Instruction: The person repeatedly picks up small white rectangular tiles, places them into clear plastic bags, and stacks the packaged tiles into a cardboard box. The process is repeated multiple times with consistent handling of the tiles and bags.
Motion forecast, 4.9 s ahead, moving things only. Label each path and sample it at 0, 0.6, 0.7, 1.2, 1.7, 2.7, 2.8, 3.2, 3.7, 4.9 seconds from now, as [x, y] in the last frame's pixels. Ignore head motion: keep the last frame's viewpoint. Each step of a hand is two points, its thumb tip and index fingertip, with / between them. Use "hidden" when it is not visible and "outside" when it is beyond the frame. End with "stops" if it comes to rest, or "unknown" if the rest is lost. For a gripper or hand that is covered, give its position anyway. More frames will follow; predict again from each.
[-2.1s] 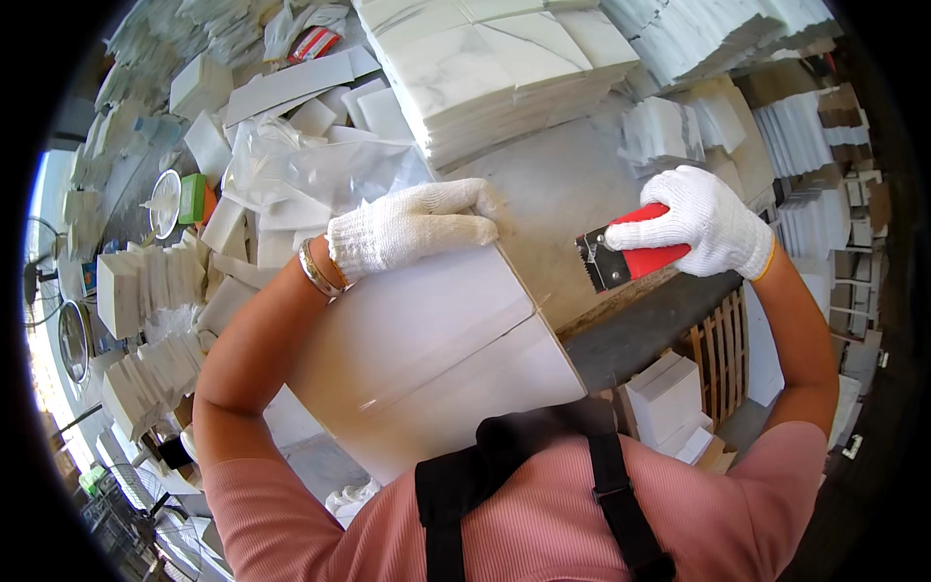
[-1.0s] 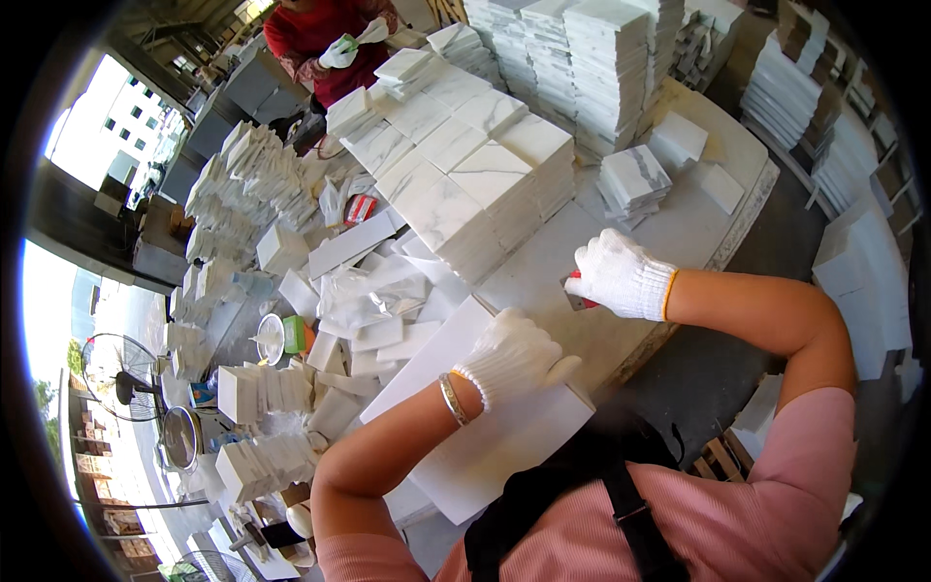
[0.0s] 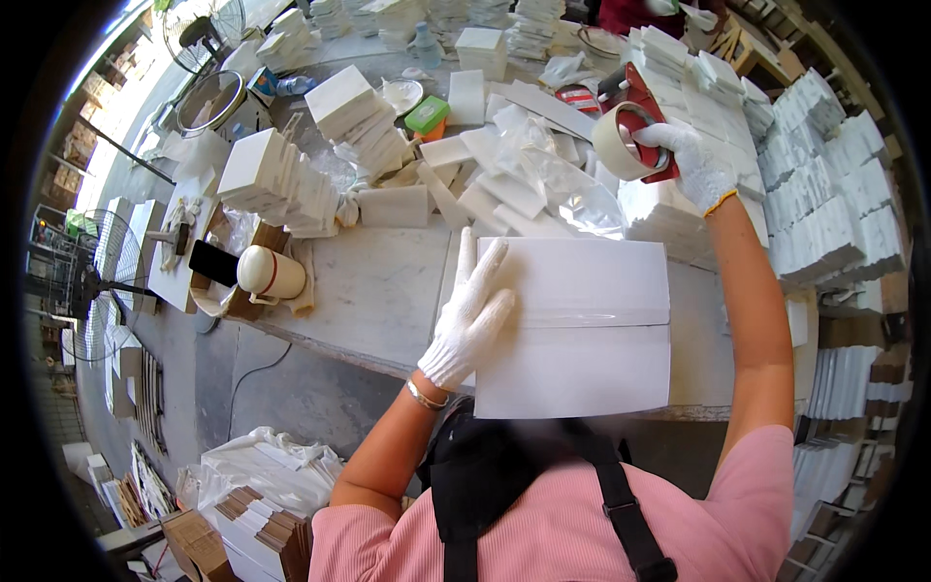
red tape dispenser: [633, 134] [342, 75] [355, 80] [335, 91] stops
white cardboard box with brown interior: [570, 327] [569, 328] [567, 333] [589, 330] [555, 351] [438, 308] [440, 313] [439, 316] [443, 327] [377, 300]
left hand: [504, 301]/[498, 244] [539, 298]/[535, 253] [544, 301]/[540, 253] [493, 282]/[492, 250] [444, 284]/[464, 264] [343, 385]/[345, 349] [343, 401]/[347, 373] [374, 425]/[372, 401] [306, 385]/[267, 343] [292, 297]/[283, 297]
right hand: [641, 132]/[633, 128] [356, 66]/[358, 62] [366, 67]/[371, 59] [673, 222]/[680, 196] [675, 291]/[648, 273] [570, 290]/[556, 274] [570, 285]/[560, 277] [588, 198]/[564, 197] [534, 315]/[563, 261] [494, 302]/[483, 296]

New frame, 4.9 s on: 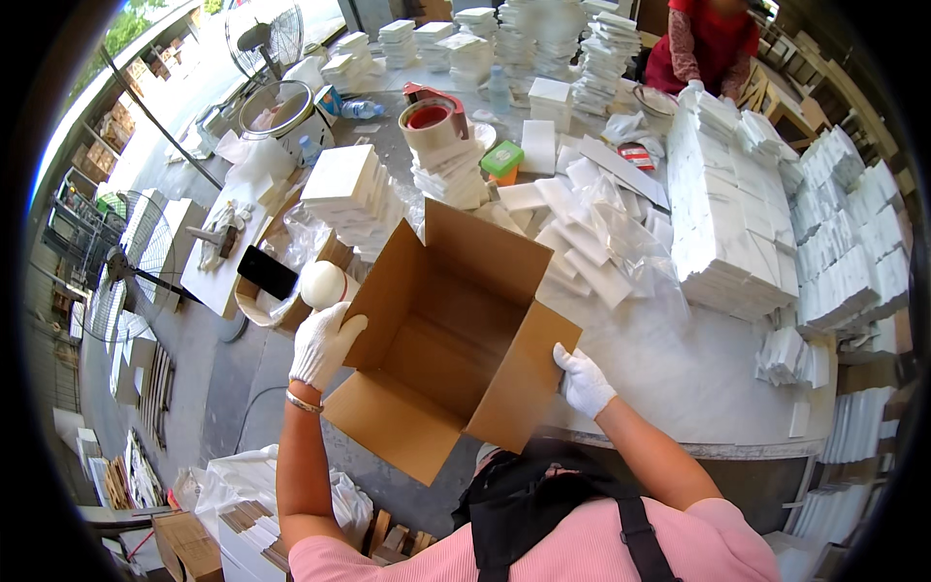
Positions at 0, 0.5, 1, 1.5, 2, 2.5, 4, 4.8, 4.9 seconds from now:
long clear plastic bag: [626, 233] [626, 233] [638, 245] [681, 301] [713, 308] [731, 304] [703, 318] [795, 358] [779, 393]
left hand: [363, 321]/[351, 319] [338, 302]/[334, 285] [452, 366]/[459, 324] [637, 377]/[652, 321] [700, 332]/[693, 324] [718, 336]/[711, 329] [569, 244]/[544, 211] [537, 130]/[540, 122] [529, 155]/[528, 146]
right hand: [558, 345]/[546, 340] [576, 319]/[551, 321] [672, 306]/[686, 309] [706, 306]/[676, 338] [760, 325]/[719, 328] [742, 348]/[732, 331] [753, 357]/[751, 363] [735, 514]/[733, 511] [739, 505]/[736, 504]

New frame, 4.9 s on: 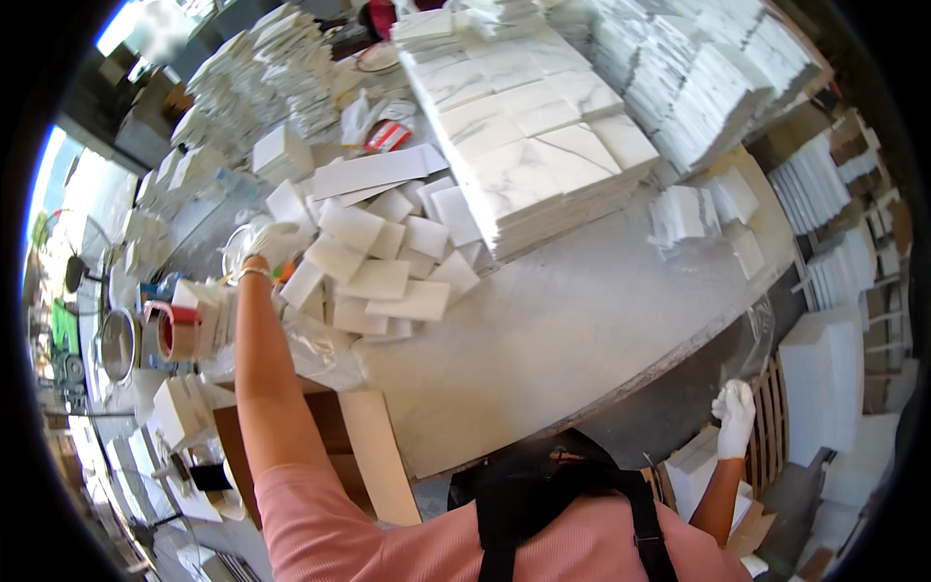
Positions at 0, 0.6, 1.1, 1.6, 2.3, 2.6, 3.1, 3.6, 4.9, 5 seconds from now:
long clear plastic bag: [706, 269] [773, 313] [823, 476] [796, 516] [655, 418] [611, 385] [607, 382] [590, 371] [556, 362] [565, 363]
left hand: [296, 228]/[294, 216] [615, 383]/[650, 275] [798, 443]/[846, 424] [746, 494]/[749, 485] [600, 461]/[600, 454] [565, 433]/[572, 440] [536, 408]/[539, 436] [531, 414]/[532, 440] [533, 418]/[536, 444] [539, 421]/[543, 441]
right hand: [734, 389]/[730, 387] [810, 409]/[801, 412] [826, 516]/[823, 505] [837, 525]/[841, 517] [696, 362]/[700, 365] [622, 291]/[619, 270] [673, 350]/[674, 308] [622, 334]/[627, 339] [587, 308]/[590, 301] [587, 302]/[592, 296]

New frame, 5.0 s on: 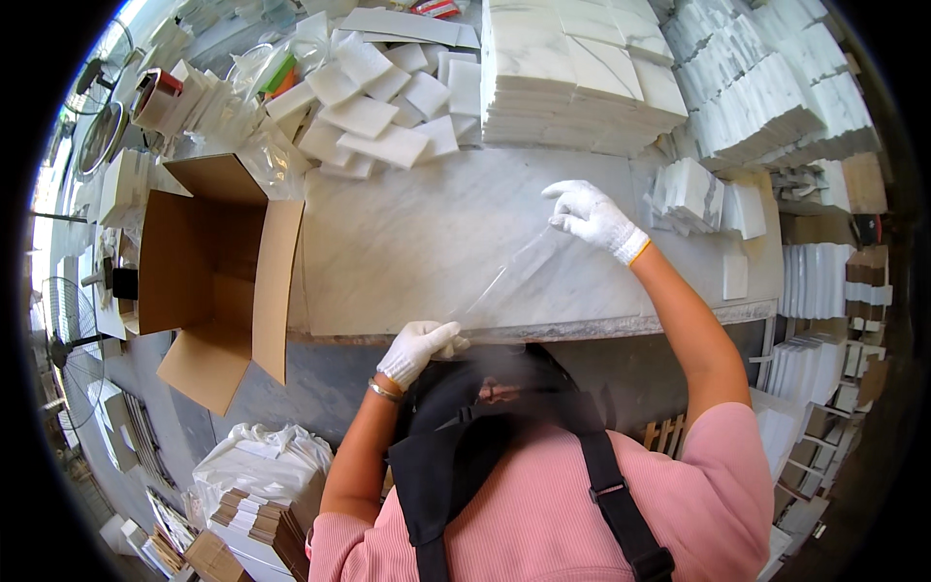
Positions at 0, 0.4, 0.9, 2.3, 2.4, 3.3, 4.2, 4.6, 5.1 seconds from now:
long clear plastic bag: [505, 274] [516, 296] [487, 312] [472, 296] [463, 297] [509, 253] [503, 251] [505, 246] [503, 236]
left hand: [454, 325]/[451, 351] [483, 359]/[480, 357] [493, 365]/[491, 359] [433, 363]/[440, 367] [415, 369]/[415, 366] [487, 211]/[490, 212] [477, 205]/[474, 209] [474, 198]/[464, 197] [476, 189]/[461, 185]
right hand: [554, 221]/[561, 219] [539, 224]/[548, 219] [482, 279]/[489, 256] [471, 226]/[476, 212] [469, 225]/[474, 212] [527, 221]/[513, 189] [524, 218]/[527, 218] [528, 201]/[540, 205] [533, 187]/[548, 188]

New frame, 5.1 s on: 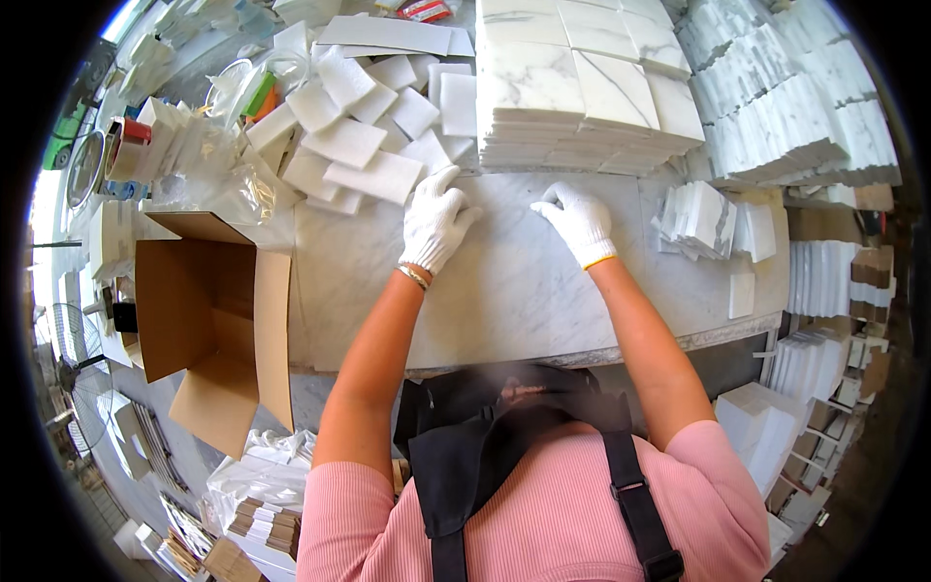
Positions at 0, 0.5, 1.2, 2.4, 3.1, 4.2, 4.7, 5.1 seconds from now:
long clear plastic bag: [506, 262] [520, 270] [529, 251] [510, 254] [510, 247] [514, 237] [502, 287] [509, 323]
small white marble tiles: hidden hidden outside [650, 99] [501, 306] stops
left hand: [476, 213]/[460, 210] [479, 224]/[463, 222] [483, 240]/[468, 235] [482, 223]/[464, 220] [480, 209]/[465, 207] [479, 206]/[463, 204] [484, 308]/[472, 297] [476, 342]/[474, 334]
right hand: [536, 208]/[552, 208] [590, 158]/[595, 137] outside [662, 172]/[630, 38] [504, 327]/[489, 266] [505, 334]/[487, 268] [529, 300]/[526, 286] [536, 346]/[538, 338]

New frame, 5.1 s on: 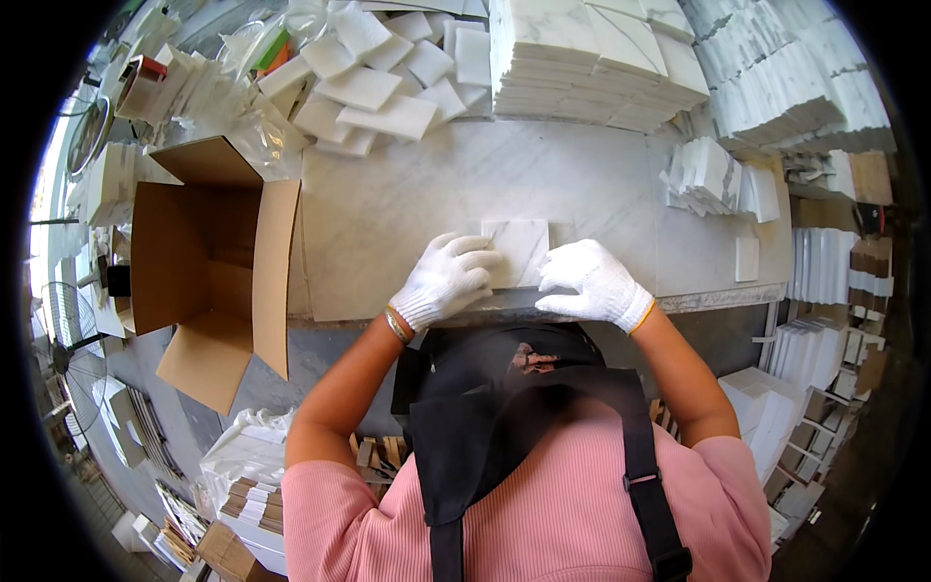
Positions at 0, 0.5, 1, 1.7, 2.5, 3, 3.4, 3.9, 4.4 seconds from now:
long clear plastic bag: [519, 269] [512, 268] [522, 264] [519, 267] [527, 270] [495, 268] [496, 299] [521, 316] [509, 329]
small white marble tiles with dark veins: hidden hidden hidden outside outside [518, 238] [514, 253] stops
left hand: [485, 291]/[482, 281] [463, 307]/[460, 295] [512, 271]/[519, 247] [491, 298]/[509, 266] [498, 303]/[514, 270] [486, 310]/[492, 279] [477, 316]/[475, 297] [484, 343]/[458, 319] [498, 367]/[484, 369]
right hand: [548, 292]/[550, 284] [491, 287]/[477, 255] [501, 329]/[482, 321] outside outside [539, 272]/[501, 202] [527, 283]/[490, 224] [570, 337]/[579, 316] [515, 364]/[509, 340]

